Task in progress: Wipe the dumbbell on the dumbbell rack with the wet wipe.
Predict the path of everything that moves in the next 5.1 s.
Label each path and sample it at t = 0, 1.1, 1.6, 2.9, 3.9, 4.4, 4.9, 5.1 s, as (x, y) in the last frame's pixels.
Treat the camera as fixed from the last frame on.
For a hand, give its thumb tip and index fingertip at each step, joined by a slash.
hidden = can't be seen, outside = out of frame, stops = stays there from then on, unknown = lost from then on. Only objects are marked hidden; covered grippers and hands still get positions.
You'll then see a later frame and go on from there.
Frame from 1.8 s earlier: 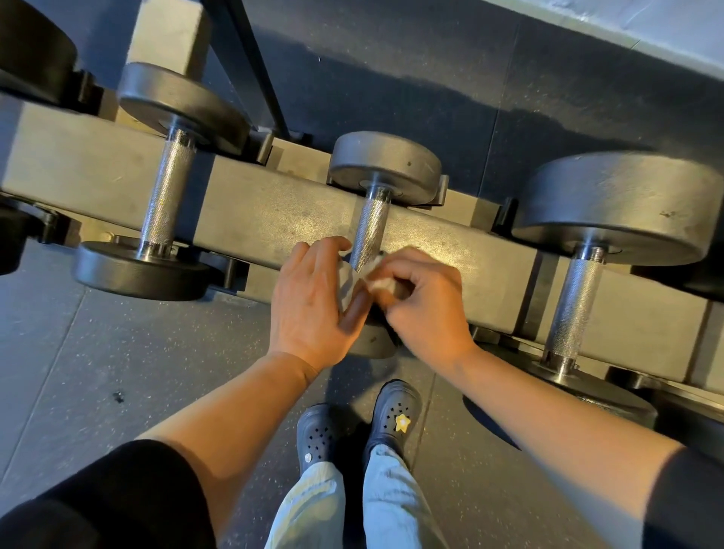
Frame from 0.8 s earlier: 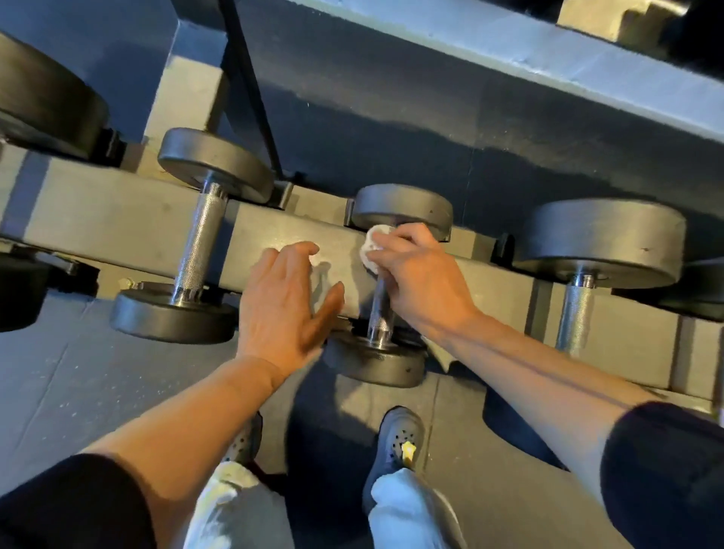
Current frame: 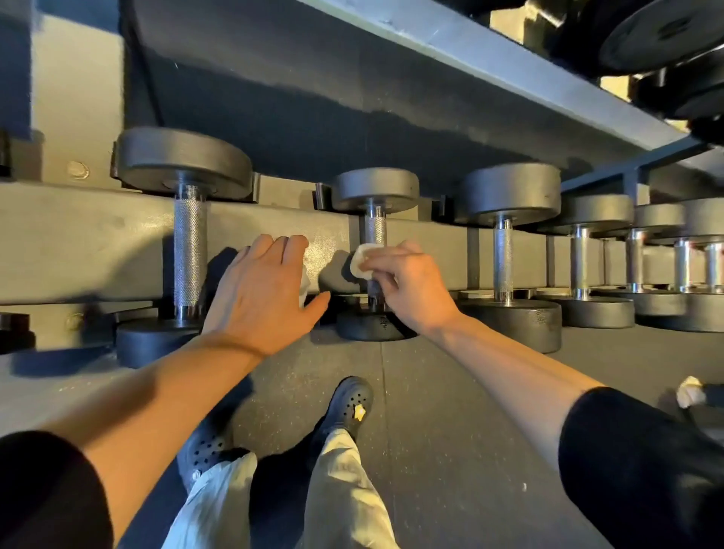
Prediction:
crumpled white wet wipe: (364, 260) (379, 266) (329, 249) (220, 243) (209, 284) (161, 206) (175, 293) (151, 277)
white wad of wipes: (303, 286) (304, 297) (259, 288) (190, 298) (173, 299) (137, 314) (142, 319) (122, 332)
left hand: (324, 294)/(301, 252) (324, 307)/(300, 266) (278, 293)/(258, 254) (215, 290)/(185, 252) (199, 285)/(160, 254) (159, 293)/(119, 272) (162, 301)/(112, 280) (147, 314)/(97, 288)
right hand: (382, 275)/(362, 266) (389, 283)/(379, 275) (339, 258)/(328, 234) (210, 247)/(204, 233) (195, 293)/(190, 283) (188, 226)/(161, 220) (221, 304)/(177, 314) (184, 283)/(155, 274)

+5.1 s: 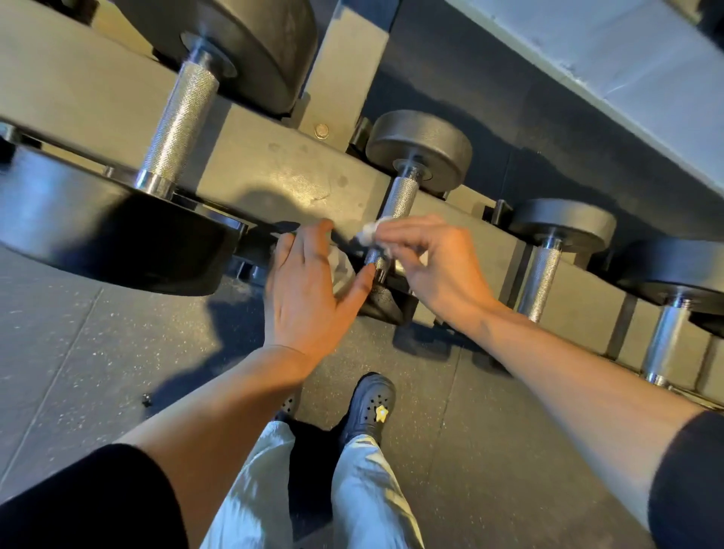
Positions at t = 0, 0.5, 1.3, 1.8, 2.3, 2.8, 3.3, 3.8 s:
crumpled white wet wipe: (370, 233) (384, 199) (275, 162) (228, 116) (216, 122) (221, 104) (188, 169) (193, 96)
white wad of wipes: (339, 269) (313, 256) (246, 204) (160, 163) (158, 164) (156, 162) (158, 171) (21, 101)
left hand: (369, 262)/(330, 228) (336, 257)/(304, 210) (268, 203)/(246, 154) (197, 163)/(150, 113) (191, 153)/(152, 122) (192, 152)/(153, 122) (190, 165)/(160, 124) (51, 92)/(39, 60)
right hand: (391, 248)/(374, 232) (398, 242)/(375, 221) (297, 186)/(274, 158) (235, 132)/(217, 104) (209, 126)/(216, 112) (216, 97)/(228, 90) (173, 171)/(173, 165) (193, 104)/(191, 84)

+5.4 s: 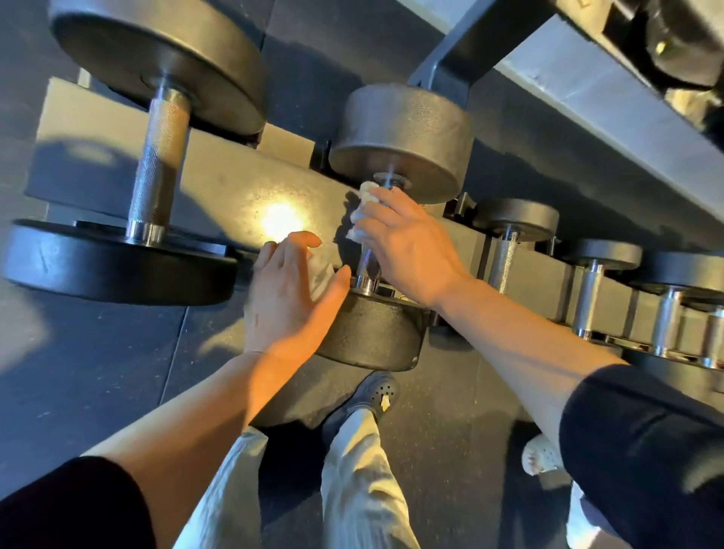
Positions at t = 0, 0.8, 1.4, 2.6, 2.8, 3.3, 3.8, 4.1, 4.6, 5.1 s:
crumpled white wet wipe: (363, 212) (349, 262) (380, 271) (213, 163) (200, 151) (187, 134) (172, 205) (180, 120) (153, 204) (121, 125)
white wad of wipes: (321, 271) (317, 275) (351, 268) (126, 205) (124, 208) (121, 213) (119, 211) (118, 209) (117, 211) (63, 193)
left hand: (345, 265)/(317, 245) (342, 263)/(313, 247) (375, 255)/(347, 231) (162, 193)/(104, 141) (154, 200)/(102, 150) (149, 207)/(102, 165) (146, 202)/(102, 166) (141, 199)/(102, 166) (147, 201)/(103, 169) (103, 185)/(65, 144)
right hand: (367, 235)/(359, 229) (369, 274)/(354, 273) (387, 277)/(374, 269) (216, 170)/(213, 143) (209, 150)/(201, 138) (184, 136)/(184, 125) (180, 223)/(164, 219) (195, 136)/(176, 113) (157, 215)/(147, 214) (145, 147)/(129, 143)

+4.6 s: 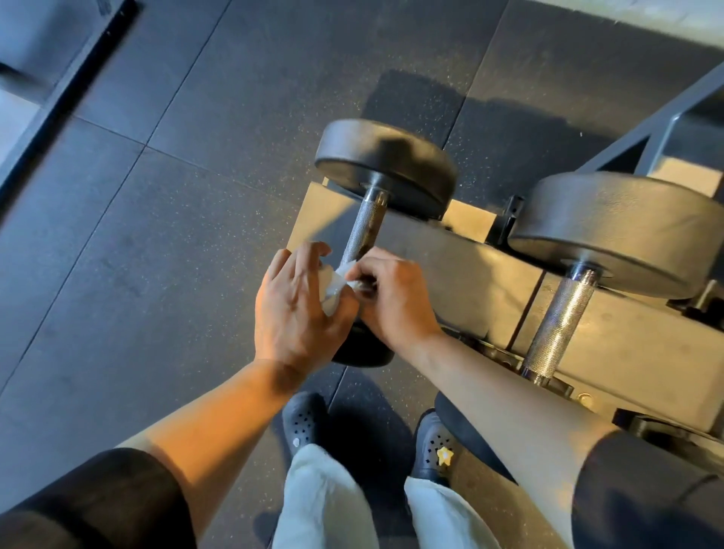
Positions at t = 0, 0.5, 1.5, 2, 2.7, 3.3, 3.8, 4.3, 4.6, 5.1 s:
crumpled white wet wipe: (353, 278) (344, 221) (345, 234) (324, 201) (335, 241) (337, 235) (379, 244) (369, 246) (369, 287) (412, 164)
white wad of wipes: (330, 289) (304, 281) (299, 277) (292, 276) (298, 277) (293, 277) (311, 257) (316, 263) (317, 264) (289, 141)
left hand: (349, 285)/(327, 256) (326, 278)/(311, 249) (309, 275)/(312, 238) (296, 274)/(304, 236) (300, 273)/(310, 242) (302, 278)/(304, 237) (333, 263)/(326, 220) (334, 260)/(329, 235) (332, 266)/(328, 238) (299, 166)/(302, 90)
right hand: (354, 286)/(348, 286) (355, 236)/(346, 233) (363, 252)/(351, 246) (344, 226)/(330, 219) (366, 270)/(344, 262) (349, 242)/(342, 235) (389, 256)/(387, 254) (382, 256)/(375, 240) (368, 297)/(362, 282) (411, 197)/(433, 130)

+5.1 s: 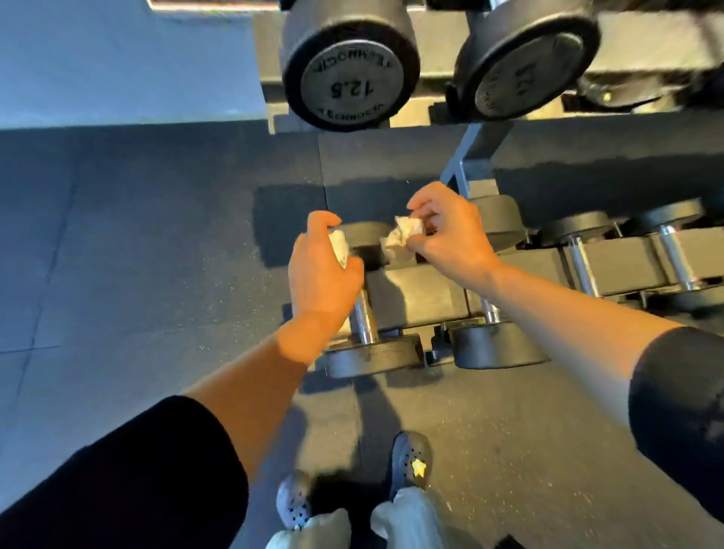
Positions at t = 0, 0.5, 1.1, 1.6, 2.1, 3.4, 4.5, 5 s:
crumpled white wet wipe: (404, 232) outside outside outside outside (312, 38) outside (330, 7)
white wad of wipes: (338, 248) outside outside outside outside outside outside outside
left hand: (349, 257)/(336, 222) (179, 17)/outside outside outside outside outside (353, 5)/(372, 12) (353, 2)/(377, 3)
right hand: (409, 246)/(408, 215) outside outside outside outside (301, 35)/(312, 48) outside (317, 18)/outside

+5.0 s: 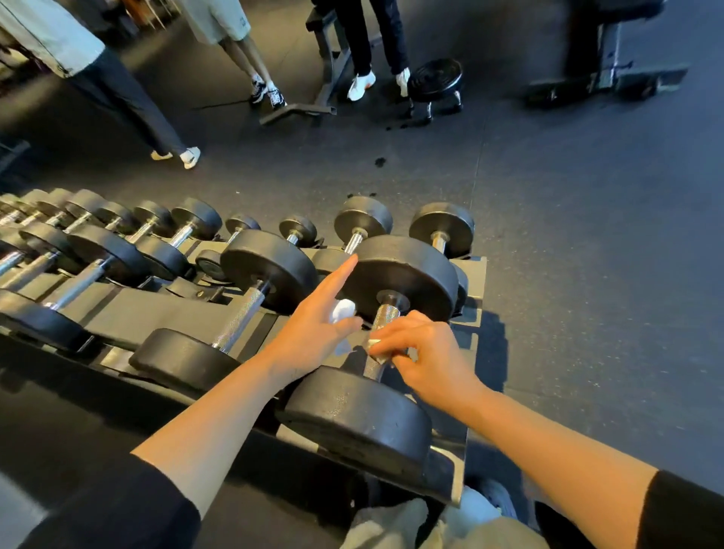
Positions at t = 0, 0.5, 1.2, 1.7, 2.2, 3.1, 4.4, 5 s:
crumpled white wet wipe: (377, 348) (358, 306) (353, 326) (366, 338) (356, 309) (347, 354) (262, 304) (247, 287)
white wad of wipes: (343, 310) (325, 312) (314, 330) (330, 341) (321, 345) (327, 338) (185, 316) (181, 315)
left hand: (360, 315)/(359, 255) (336, 310)/(330, 264) (321, 326)/(314, 283) (335, 333)/(338, 294) (320, 332)/(339, 302) (333, 330)/(335, 292) (196, 311)/(202, 270) (195, 312)/(196, 260)
right hand: (394, 351)/(369, 345) (361, 313)/(354, 305) (366, 330)/(346, 319) (375, 342)/(363, 340) (364, 319)/(353, 307) (357, 348)/(339, 345) (260, 306)/(254, 299) (251, 289)/(244, 279)

